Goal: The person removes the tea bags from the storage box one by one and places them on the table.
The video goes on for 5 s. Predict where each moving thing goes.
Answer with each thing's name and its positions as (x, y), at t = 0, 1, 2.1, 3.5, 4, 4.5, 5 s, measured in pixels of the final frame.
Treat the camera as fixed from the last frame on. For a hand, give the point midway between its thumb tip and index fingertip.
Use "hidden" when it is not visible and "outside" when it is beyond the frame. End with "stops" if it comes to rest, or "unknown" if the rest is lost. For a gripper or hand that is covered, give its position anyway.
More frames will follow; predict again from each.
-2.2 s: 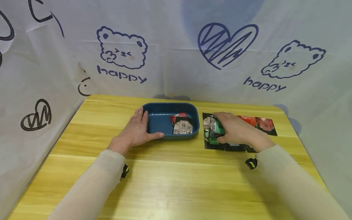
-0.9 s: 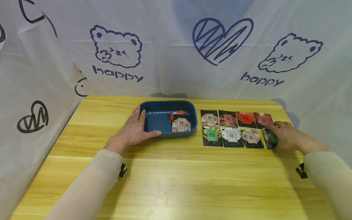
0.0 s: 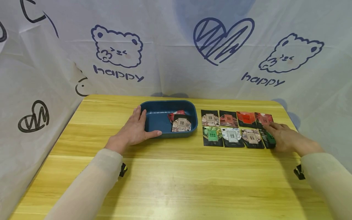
beige and black tea bag: (181, 123) (181, 123) (175, 125) (170, 121) stops
right hand: (263, 135) (193, 114) (173, 119) (171, 119) (167, 119) stops

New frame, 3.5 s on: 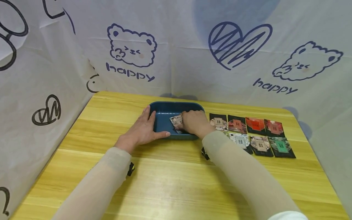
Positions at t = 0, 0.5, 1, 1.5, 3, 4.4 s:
beige and black tea bag: (178, 122) (176, 124) (175, 123) (176, 123) (206, 122) (206, 165)
right hand: (179, 121) (175, 120) (173, 122) (174, 122) (200, 123) (201, 161)

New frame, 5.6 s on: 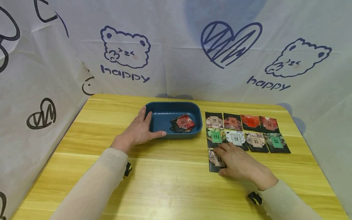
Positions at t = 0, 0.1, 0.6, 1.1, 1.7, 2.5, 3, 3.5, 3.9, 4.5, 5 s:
beige and black tea bag: (216, 159) (216, 159) (210, 165) stops
dark red and black tea bag: (184, 123) (184, 123) (184, 123) (184, 123) (177, 123) (174, 123) (172, 124) stops
right hand: (212, 158) (212, 157) (204, 144) (191, 125) (178, 121) (173, 121) (172, 122) (170, 122) (172, 118) (170, 121) (170, 120)

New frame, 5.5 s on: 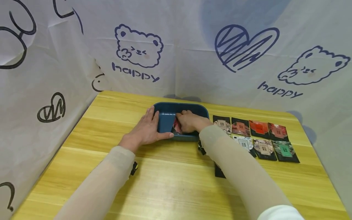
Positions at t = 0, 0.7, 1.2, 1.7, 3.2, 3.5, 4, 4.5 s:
dark red and black tea bag: (177, 126) (178, 124) (178, 124) (180, 123) (250, 150) (260, 164) (257, 171) (256, 170)
right hand: (176, 122) (177, 122) (176, 124) (178, 121) (233, 146) (242, 158) (242, 165) (240, 165)

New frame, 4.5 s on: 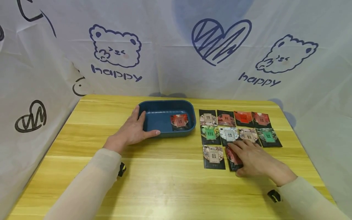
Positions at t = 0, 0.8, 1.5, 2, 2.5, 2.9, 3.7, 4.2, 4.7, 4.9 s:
red and black tea bag: (180, 122) (180, 122) (180, 122) (174, 122) (170, 123) (170, 122) (170, 122) (172, 122) (171, 120) (170, 119)
right hand: (226, 155) (221, 147) (181, 118) (175, 124) (169, 119) (169, 121) (170, 120) (169, 122) (169, 119) (169, 119)

